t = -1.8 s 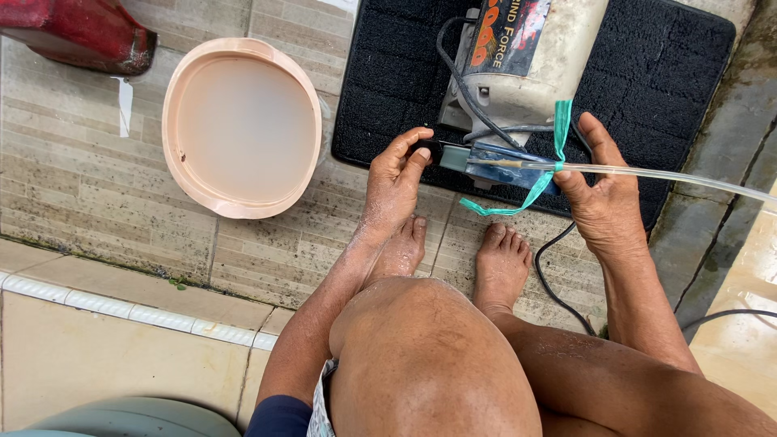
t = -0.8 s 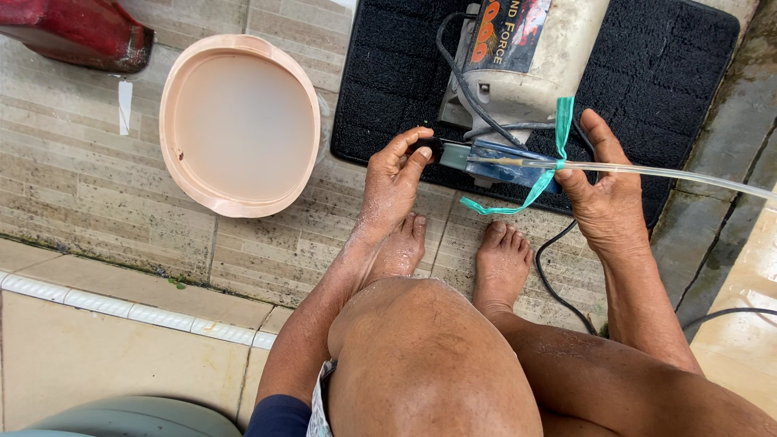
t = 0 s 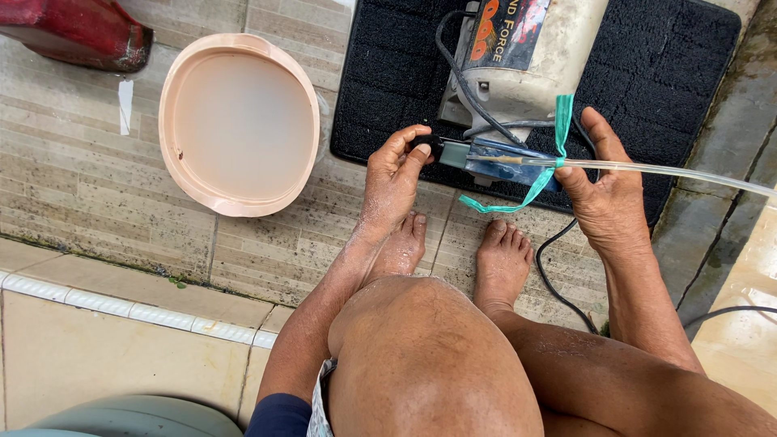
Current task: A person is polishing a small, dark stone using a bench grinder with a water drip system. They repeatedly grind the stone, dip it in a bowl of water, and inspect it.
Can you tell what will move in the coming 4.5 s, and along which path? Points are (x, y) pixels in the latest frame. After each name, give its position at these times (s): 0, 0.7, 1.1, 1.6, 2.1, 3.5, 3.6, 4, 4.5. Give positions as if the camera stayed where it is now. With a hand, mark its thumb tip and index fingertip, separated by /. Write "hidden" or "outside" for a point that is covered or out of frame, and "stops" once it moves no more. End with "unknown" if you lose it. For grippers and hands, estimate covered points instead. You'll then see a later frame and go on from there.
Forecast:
small dark oval stone: (427, 146) (428, 146) (429, 145) (429, 145) (429, 146) (265, 134) (257, 142) (287, 154) (392, 133)
left hand: (425, 147)/(430, 131) (426, 149)/(429, 137) (427, 149)/(430, 137) (428, 149)/(431, 136) (426, 149)/(431, 136) (268, 140)/(276, 132) (263, 144)/(263, 142) (289, 154)/(286, 143) (397, 139)/(391, 119)

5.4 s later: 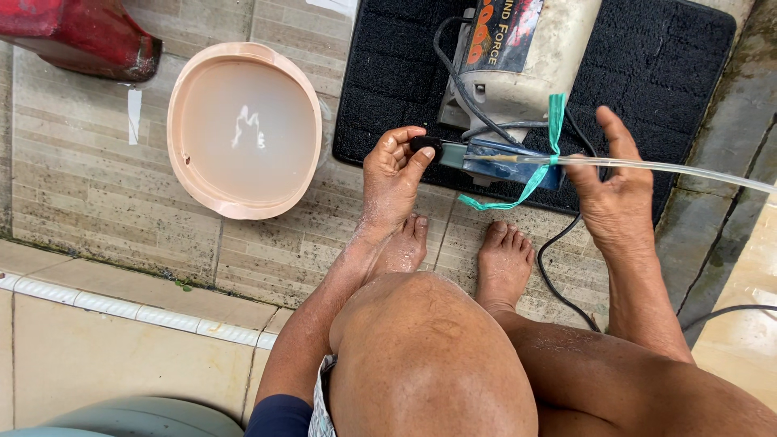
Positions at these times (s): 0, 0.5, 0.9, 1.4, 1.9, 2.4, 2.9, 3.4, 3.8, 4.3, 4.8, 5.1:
right hand: (570, 157)/(600, 111) (587, 189)/(596, 168) (617, 239)/(589, 249) (570, 244)/(564, 250) (503, 236)/(544, 146) (509, 245)/(549, 158) (505, 241)/(550, 158) (502, 239)/(548, 155) (501, 237)/(549, 157) stops

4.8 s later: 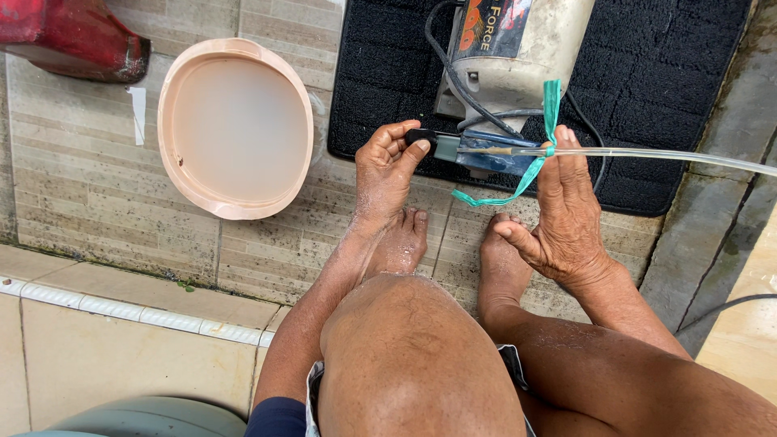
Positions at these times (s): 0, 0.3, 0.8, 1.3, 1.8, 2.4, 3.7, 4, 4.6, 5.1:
small dark oval stone: (420, 137) (421, 137) (420, 137) (415, 138) (420, 139) (421, 138) (420, 137) (391, 129) (267, 137) (400, 132)
left hand: (425, 141)/(415, 119) (425, 140)/(415, 120) (426, 139)/(416, 119) (418, 141)/(409, 120) (423, 141)/(414, 122) (425, 141)/(415, 121) (426, 139)/(416, 118) (396, 135)/(382, 108) (277, 148)/(269, 118) (406, 143)/(398, 110)
right hand: (496, 227)/(545, 146) (495, 227)/(545, 146) (494, 228)/(544, 147) (503, 226)/(543, 154) (510, 228)/(547, 174) (510, 229)/(547, 175) (510, 225)/(547, 175) stops

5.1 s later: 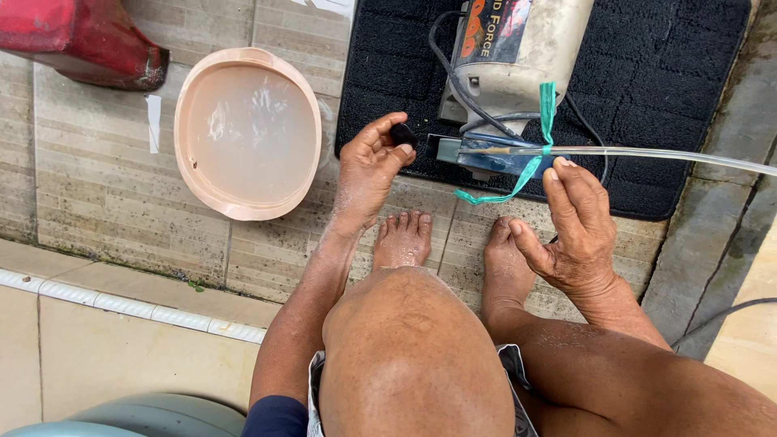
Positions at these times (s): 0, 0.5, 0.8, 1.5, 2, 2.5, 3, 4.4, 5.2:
small dark oval stone: (403, 136) (425, 140) (425, 141) (426, 137) (427, 138) (425, 137) (427, 137) (428, 138) (283, 145)
left hand: (409, 146)/(401, 114) (426, 150)/(424, 121) (426, 150)/(426, 122) (427, 149)/(424, 120) (428, 149)/(425, 118) (426, 147)/(424, 119) (428, 147)/(426, 116) (430, 149)/(428, 116) (286, 151)/(282, 129)

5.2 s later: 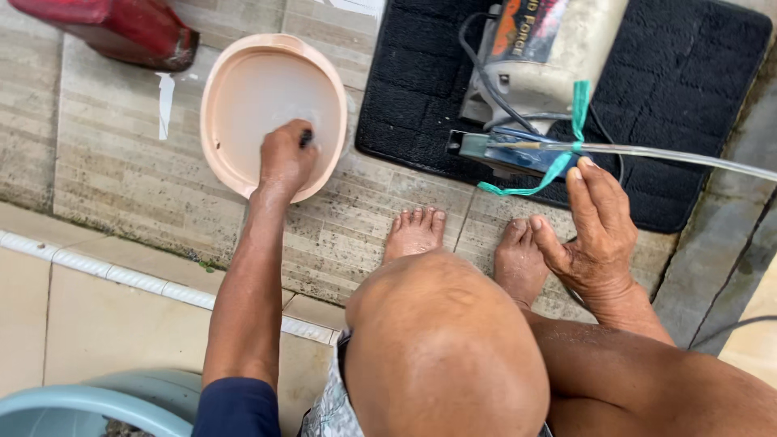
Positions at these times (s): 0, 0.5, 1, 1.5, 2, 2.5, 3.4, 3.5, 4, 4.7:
small dark oval stone: (306, 137) (317, 160) (301, 175) (275, 178) (226, 170) (165, 166) (161, 143) (146, 137) outside (53, 61)
left hand: (309, 143)/(306, 121) (306, 167)/(309, 142) (314, 198)/(288, 150) (294, 205)/(258, 155) (270, 204)/(205, 137) (176, 210)/(149, 128) (171, 183)/(143, 105) (158, 178)/(121, 96) (25, 154)/outside (80, 138)/outside
right hand: (538, 215)/(571, 173) (541, 221)/(571, 174) (548, 212)/(573, 166) (553, 245)/(576, 168) (550, 239)/(573, 160) (550, 202)/(568, 150) (551, 200)/(565, 151) (550, 199)/(565, 150) (546, 194)/(562, 149) (544, 192)/(561, 147)

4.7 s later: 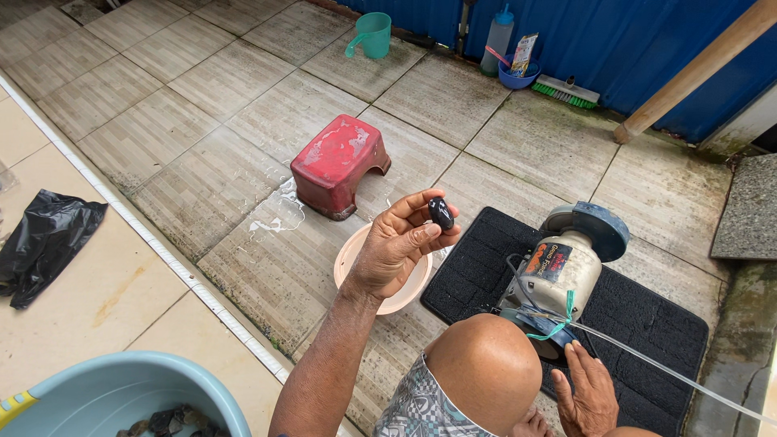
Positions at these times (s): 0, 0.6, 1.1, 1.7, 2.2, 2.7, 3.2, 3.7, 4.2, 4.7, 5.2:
small dark oval stone: (441, 214) (450, 223) (452, 222) (452, 227) (452, 227) (468, 256) (476, 271) (476, 292) (477, 310) (489, 312) (493, 315)
left hand: (436, 230)/(441, 196) (444, 236)/(450, 205) (446, 240)/(450, 205) (447, 246)/(450, 210) (448, 246)/(448, 212) (465, 270)/(465, 244) (476, 283)/(473, 258) (477, 300)/(476, 284) (477, 314)/(479, 301) (487, 319)/(490, 304) (490, 321)/(492, 307)
right hand: (557, 374)/(570, 346) (556, 374)/(568, 346) (556, 374)/(568, 347) (556, 375)/(568, 347) (557, 375)/(569, 348) (562, 385)/(573, 356) (562, 382)/(572, 355) (564, 385)/(571, 357) stops

